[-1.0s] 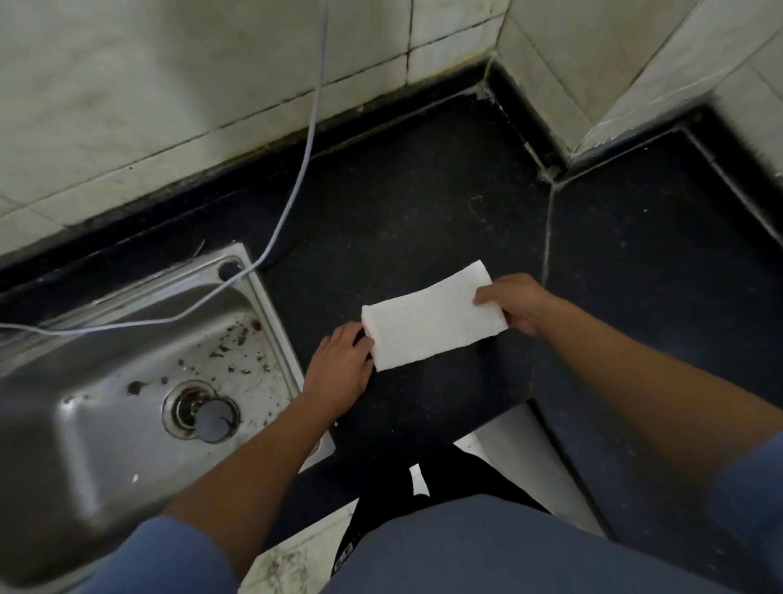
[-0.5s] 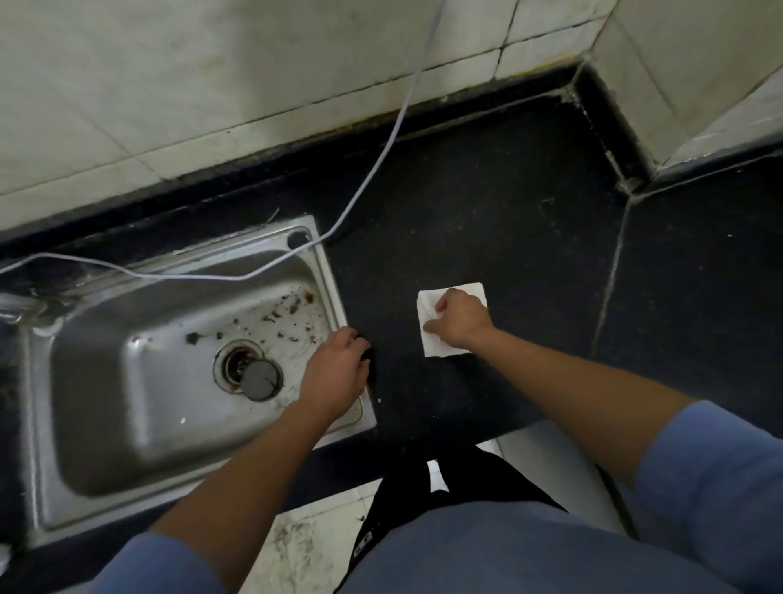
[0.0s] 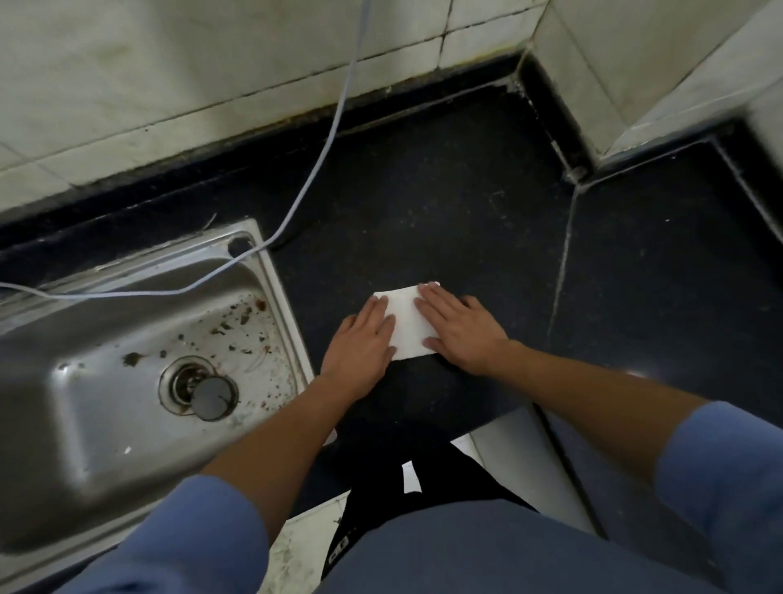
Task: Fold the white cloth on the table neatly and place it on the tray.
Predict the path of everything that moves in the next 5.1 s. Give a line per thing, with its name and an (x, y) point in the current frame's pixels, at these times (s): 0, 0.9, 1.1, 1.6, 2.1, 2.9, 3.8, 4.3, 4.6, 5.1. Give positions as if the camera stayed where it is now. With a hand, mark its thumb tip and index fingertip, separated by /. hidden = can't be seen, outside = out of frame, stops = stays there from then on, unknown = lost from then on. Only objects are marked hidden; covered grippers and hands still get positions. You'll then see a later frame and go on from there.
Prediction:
white cloth: (407, 321) (407, 329) (411, 319) (523, 373) outside outside hidden hidden hidden hidden
left hand: (394, 340)/(392, 306) (327, 406)/(320, 390) (317, 385)/(311, 369) (373, 359)/(373, 339) outside outside unknown
right hand: (425, 334)/(418, 293) (400, 325)/(399, 312) (407, 316)/(406, 305) (526, 367)/(538, 351) outside outside unknown

